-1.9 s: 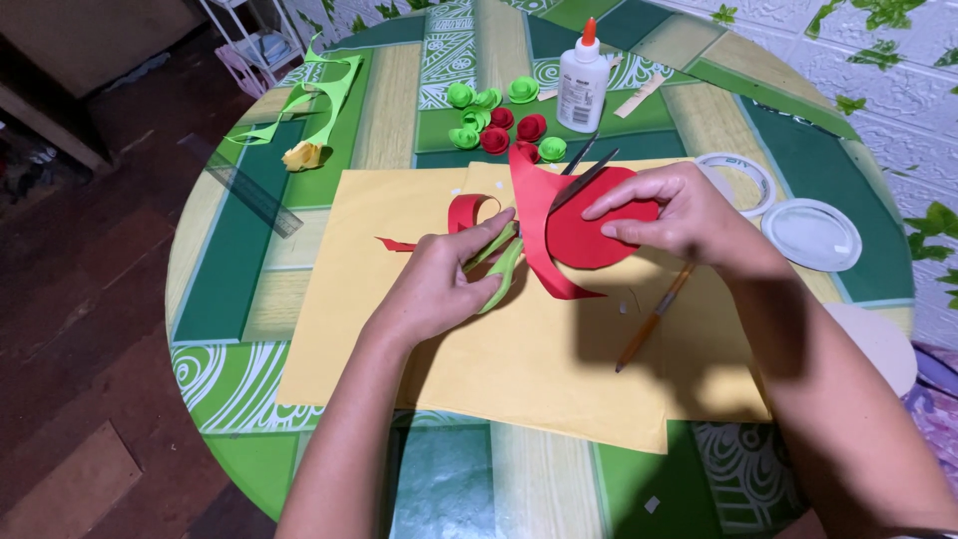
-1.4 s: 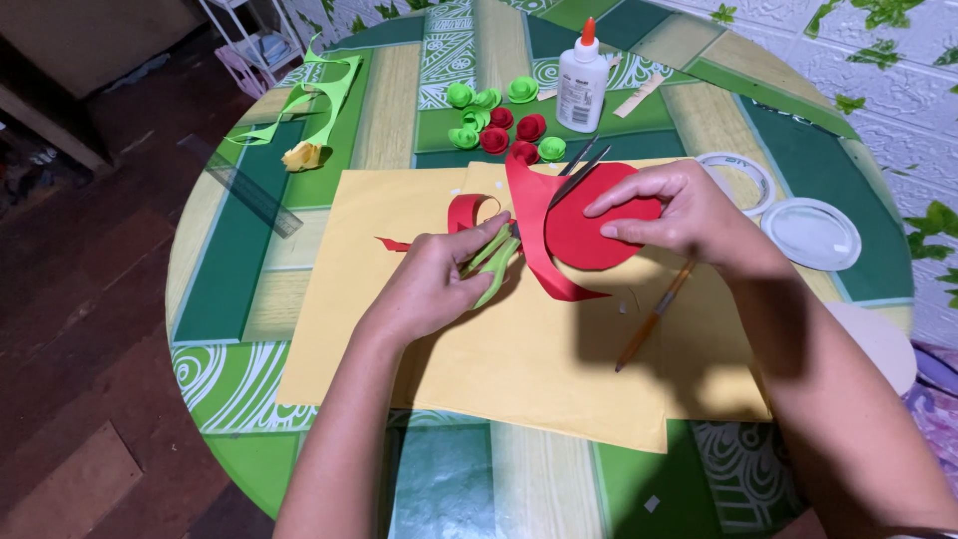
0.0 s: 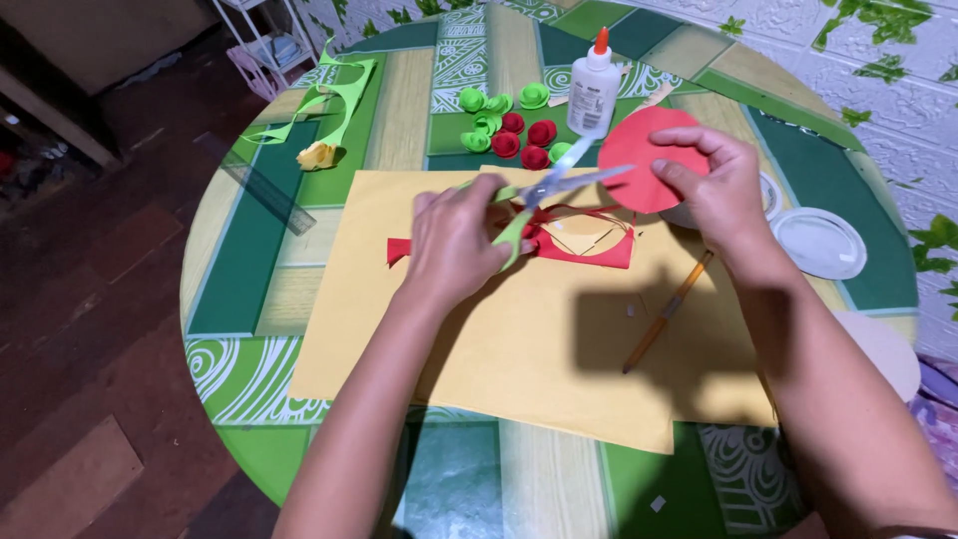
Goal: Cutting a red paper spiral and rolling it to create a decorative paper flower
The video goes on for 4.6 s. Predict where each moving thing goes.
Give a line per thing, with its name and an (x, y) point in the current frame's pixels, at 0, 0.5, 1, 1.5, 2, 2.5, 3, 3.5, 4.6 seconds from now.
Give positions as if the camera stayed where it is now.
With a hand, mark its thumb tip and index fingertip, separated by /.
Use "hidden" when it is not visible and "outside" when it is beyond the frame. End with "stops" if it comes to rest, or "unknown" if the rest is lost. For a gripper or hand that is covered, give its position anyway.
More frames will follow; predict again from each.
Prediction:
green-handled scissors: (531, 199) (530, 222) (274, 40) (519, 278) (543, 282) (543, 282) (543, 282) (543, 282) (529, 272)
red paper circle: (653, 160) (682, 148) (659, 166) (635, 171) (611, 187) (582, 194) (581, 207) (590, 193) (624, 145)
red paper offcut: (531, 237) (519, 239) (322, 165) (347, 171) stops
left hand: (506, 247)/(508, 190) (524, 234)/(516, 222) (293, 95)/(239, 46) (483, 300)/(498, 257) (577, 205)/(559, 173) (545, 208)/(536, 200) (556, 214)/(554, 210) (568, 221)/(563, 224) (491, 295)/(498, 288)
right hand: (650, 168)/(654, 136) (688, 148)/(692, 121) (671, 166)/(670, 135) (647, 177)/(670, 111) (631, 182)/(632, 152) (641, 163)/(611, 155) (602, 203)/(598, 179) (624, 169)/(642, 124) (643, 153)/(657, 138)

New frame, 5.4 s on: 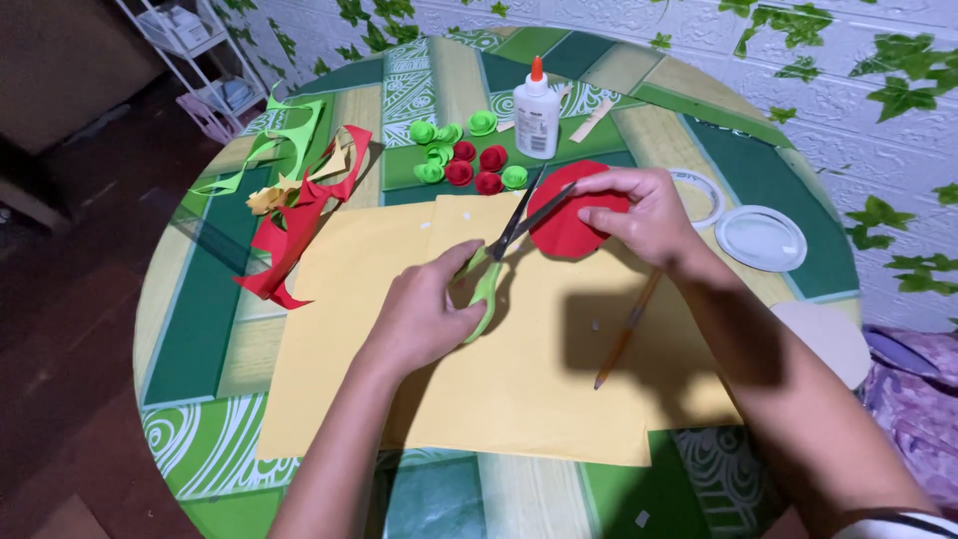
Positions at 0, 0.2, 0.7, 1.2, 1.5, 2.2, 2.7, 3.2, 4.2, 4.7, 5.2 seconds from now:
green-handled scissors: (500, 247) (509, 232) (526, 209) (520, 210) (522, 211) (511, 196) (526, 207) (553, 219) (540, 213) stops
red paper circle: (578, 210) (585, 205) (595, 198) (589, 202) (586, 204) (586, 202) (617, 137) (608, 141) (599, 154) stops
left hand: (479, 308)/(481, 248) (487, 291)/(486, 229) (506, 264)/(504, 208) (501, 263)/(498, 208) (501, 265)/(500, 212) (497, 248)/(504, 197) (547, 256)/(527, 217) (569, 271)/(548, 228) (558, 265)/(536, 223) (560, 264)/(537, 220) (548, 273)/(535, 217)
right hand: (582, 218)/(575, 188) (587, 211)/(580, 182) (597, 205)/(589, 168) (591, 209)/(585, 167) (589, 213)/(581, 171) (588, 209)/(582, 170) (612, 161)/(645, 105) (596, 171)/(626, 121) (590, 188)/(597, 147) (583, 190)/(586, 148) (587, 192)/(587, 154)

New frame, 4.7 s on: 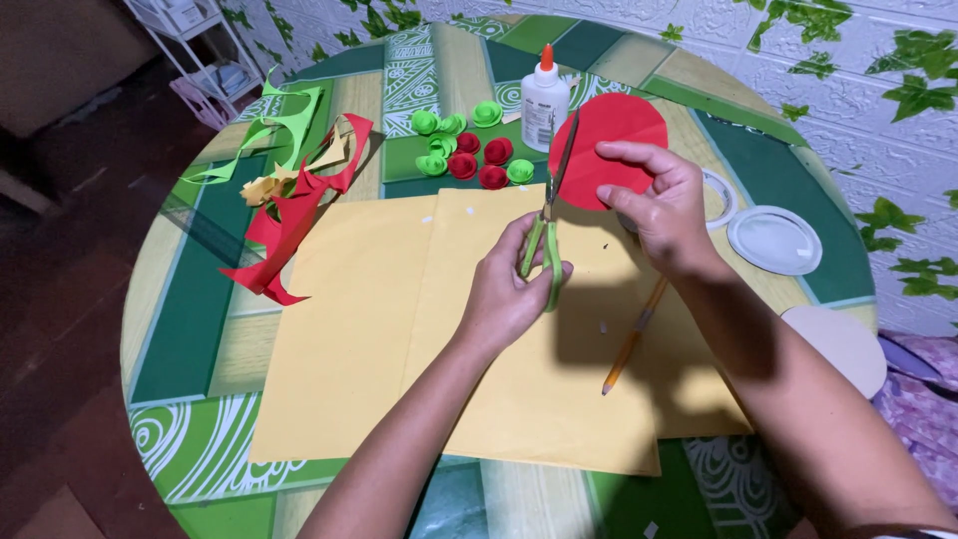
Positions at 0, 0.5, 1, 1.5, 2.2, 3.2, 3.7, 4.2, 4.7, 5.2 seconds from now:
red paper circle: (608, 151) (610, 153) (612, 153) (601, 163) (596, 171) (595, 174) (586, 169) (585, 169) (583, 176) (584, 180)
left hand: (570, 263)/(545, 217) (557, 273)/(544, 214) (555, 272)/(543, 219) (554, 271)/(537, 216) (556, 271)/(535, 212) (548, 272)/(531, 218) (552, 266)/(527, 208) stops
right hand: (596, 187)/(601, 142) (599, 188)/(601, 149) (604, 188)/(600, 146) (599, 196)/(587, 155) (600, 204)/(585, 165) (603, 206)/(583, 169) (572, 199)/(576, 157) (571, 200)/(574, 158) (574, 201)/(573, 159) (583, 202)/(578, 162)

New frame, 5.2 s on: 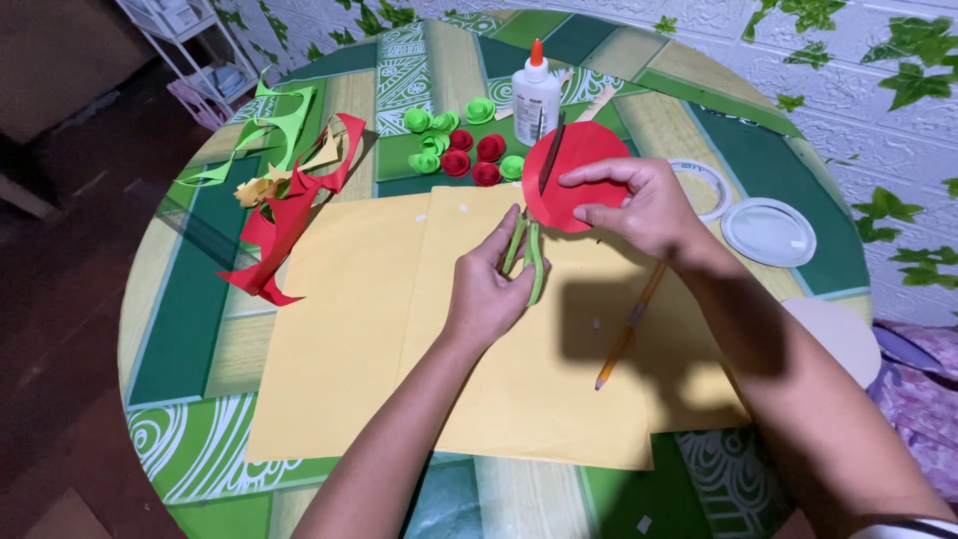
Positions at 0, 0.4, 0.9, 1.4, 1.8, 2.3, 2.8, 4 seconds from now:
right hand: (577, 199)/(572, 159) (590, 201)/(583, 161) (597, 207)/(586, 167) (569, 194)/(577, 150) (574, 194)/(576, 151) (575, 201)/(576, 157) (585, 194)/(591, 156) (565, 199)/(575, 166)

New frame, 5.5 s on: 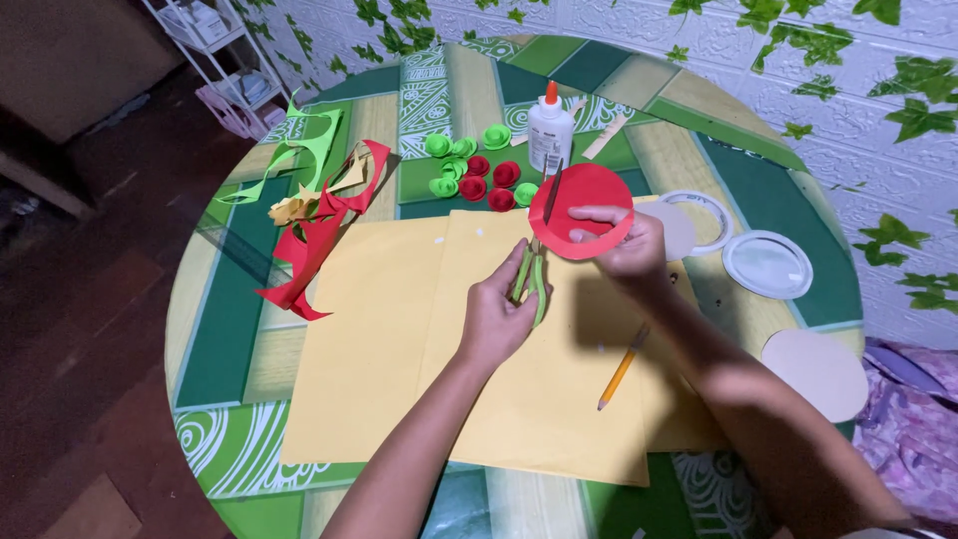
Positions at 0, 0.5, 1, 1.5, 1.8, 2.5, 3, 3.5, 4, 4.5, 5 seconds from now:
right hand: (569, 228)/(574, 203) (565, 235)/(568, 210) (559, 240)/(562, 215) (563, 242)/(561, 218) (565, 243)/(562, 212) (559, 241)/(568, 215) (557, 247)/(564, 218) stops

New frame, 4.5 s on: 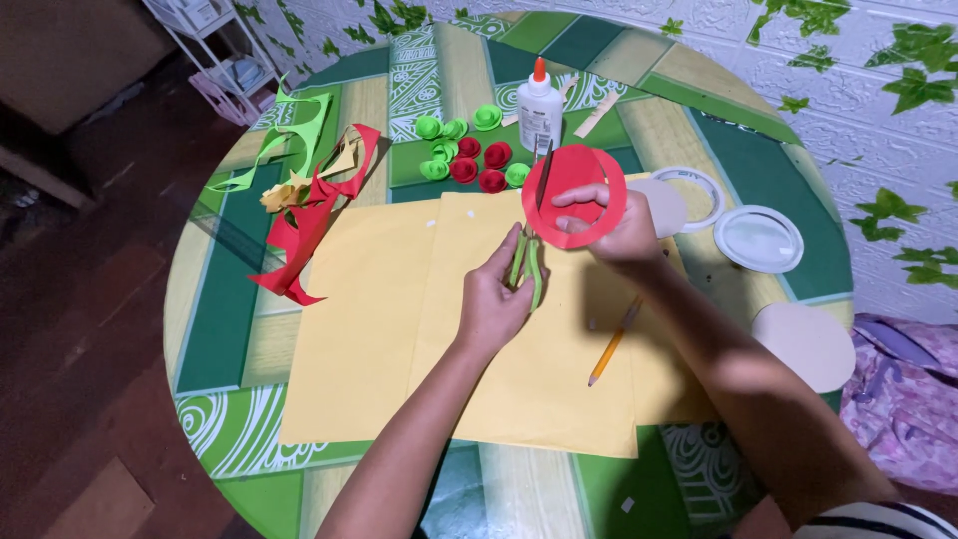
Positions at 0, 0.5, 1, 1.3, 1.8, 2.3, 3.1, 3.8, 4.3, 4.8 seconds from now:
right hand: (551, 223)/(556, 197) (553, 227)/(558, 201) (551, 227)/(555, 197) (553, 221)/(559, 197) (552, 220)/(559, 195) (550, 221)/(557, 188) (554, 220)/(558, 191) (561, 211)/(566, 180) (568, 208)/(569, 179) (566, 209)/(576, 179)

